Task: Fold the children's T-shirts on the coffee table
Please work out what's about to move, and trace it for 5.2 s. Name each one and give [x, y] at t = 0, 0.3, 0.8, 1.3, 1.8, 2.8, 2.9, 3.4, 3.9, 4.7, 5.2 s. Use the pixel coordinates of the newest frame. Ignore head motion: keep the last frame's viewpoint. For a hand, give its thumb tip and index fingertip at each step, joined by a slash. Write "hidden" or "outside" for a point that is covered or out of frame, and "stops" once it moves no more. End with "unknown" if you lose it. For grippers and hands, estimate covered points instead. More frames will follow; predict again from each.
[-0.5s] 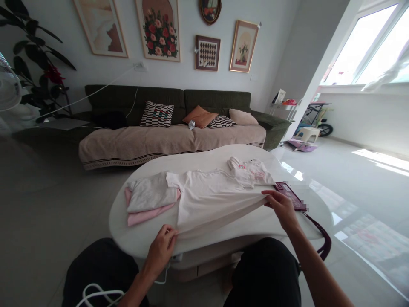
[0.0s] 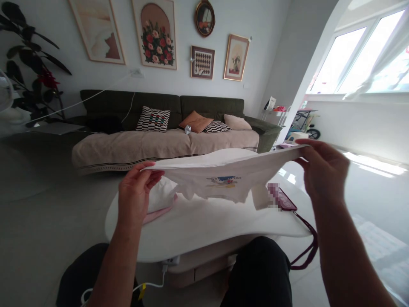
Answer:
white T-shirt with blue cartoon print: [222, 177] [240, 214] [212, 150] [209, 204] [210, 205] [213, 206] [213, 206] [212, 207] [207, 206] [208, 203] [208, 202]
left hand: [151, 168]/[152, 163] [123, 165]/[123, 160] [150, 137]/[150, 138] [180, 234]/[181, 230] [195, 203]/[196, 201] [201, 200]/[199, 190] [202, 200]/[199, 189] [202, 200]/[199, 189] [202, 197]/[199, 190] [172, 174]/[170, 172] [168, 178]/[168, 176]

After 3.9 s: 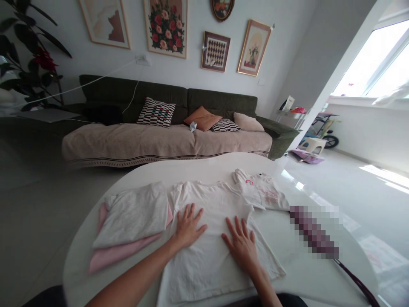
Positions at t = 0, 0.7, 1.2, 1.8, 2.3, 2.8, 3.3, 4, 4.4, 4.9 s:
white T-shirt with blue cartoon print: [213, 234] [214, 232] [215, 233] [226, 232] [225, 231] [222, 233] [221, 237] [222, 239] [225, 237] [222, 240]
left hand: [206, 222]/[202, 209] [170, 184]/[167, 181] [163, 192]/[163, 188] [203, 181]/[200, 175] [188, 190]/[186, 193] [183, 189]/[182, 188] [191, 226]/[189, 214] stops
right hand: [226, 235]/[229, 220] [176, 292]/[167, 283] [187, 300]/[172, 286] [222, 286]/[213, 262] [189, 306]/[191, 269] [193, 301]/[189, 276] [228, 283]/[226, 287] [200, 189]/[204, 188] [210, 191]/[209, 184] [199, 204]/[201, 194]

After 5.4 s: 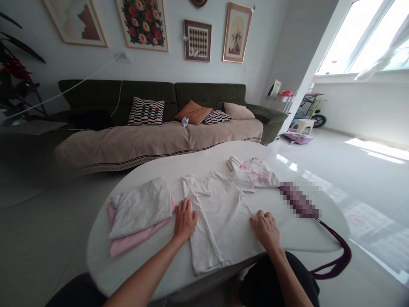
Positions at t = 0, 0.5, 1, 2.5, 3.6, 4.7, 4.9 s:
white T-shirt with blue cartoon print: [219, 217] [221, 218] [223, 217] [213, 223] [213, 227] [210, 256] [210, 241]
left hand: [194, 212]/[191, 201] [199, 215]/[197, 201] [199, 215]/[197, 201] [200, 214]/[197, 203] [200, 278]/[210, 265] outside [191, 210]/[188, 217]
right hand: [254, 218]/[257, 217] [260, 224]/[261, 226] [246, 180]/[248, 179] [252, 235]/[247, 233] [254, 261]/[243, 252] [266, 299]/[242, 291] [239, 218]/[232, 217]

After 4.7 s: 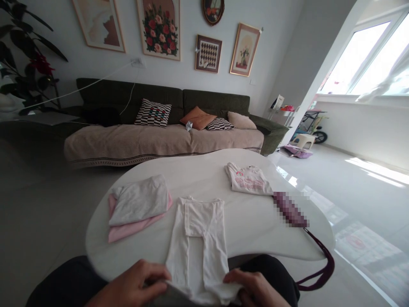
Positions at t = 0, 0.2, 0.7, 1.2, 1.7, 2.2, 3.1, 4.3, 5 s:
white T-shirt with blue cartoon print: [198, 243] [199, 231] [199, 220] [211, 190] [206, 221] [199, 236] [213, 234] [251, 173] [250, 180]
left hand: [164, 286]/[167, 288] [186, 206]/[183, 211] [185, 200]/[186, 198] [186, 196]/[189, 190] [186, 223]/[191, 220] unknown
right hand: [245, 290]/[224, 281] [229, 217]/[222, 217] [221, 205]/[219, 200] [241, 203]/[236, 198] [227, 236]/[222, 232] [199, 209]/[200, 211] [234, 228]/[233, 228] [253, 180]/[254, 172] [236, 219]/[238, 209]

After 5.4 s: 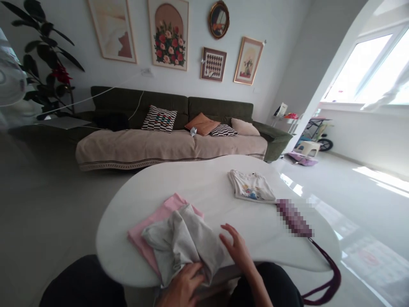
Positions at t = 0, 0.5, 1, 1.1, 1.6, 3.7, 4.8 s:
light grey T-shirt: [184, 242] [193, 214] [237, 232] [230, 232] [234, 257] [227, 174] [218, 221]
folded pink garment: [155, 227] [161, 216] [163, 205] [140, 204] stops
left hand: [196, 304]/[210, 284] [164, 244]/[162, 225] [175, 205]/[172, 198] [198, 207]/[198, 197] [229, 234]/[231, 224] [181, 170]/[186, 165] [176, 189]/[175, 183]
right hand: [222, 238]/[221, 228] [229, 205]/[229, 202] [259, 214]/[259, 206] [252, 222]/[249, 207] [266, 233]/[265, 218] [295, 192]/[291, 186] [172, 264]/[178, 245]

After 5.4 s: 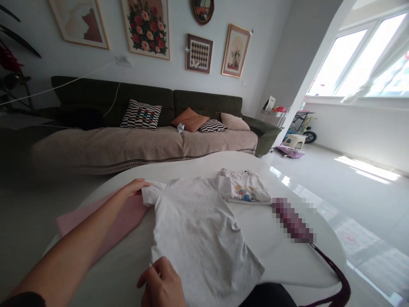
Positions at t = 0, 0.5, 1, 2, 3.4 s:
light grey T-shirt: [199, 235] [205, 235] [205, 236] [205, 235] [193, 242]
right hand: [151, 298]/[138, 288] [199, 271]/[192, 273] unknown

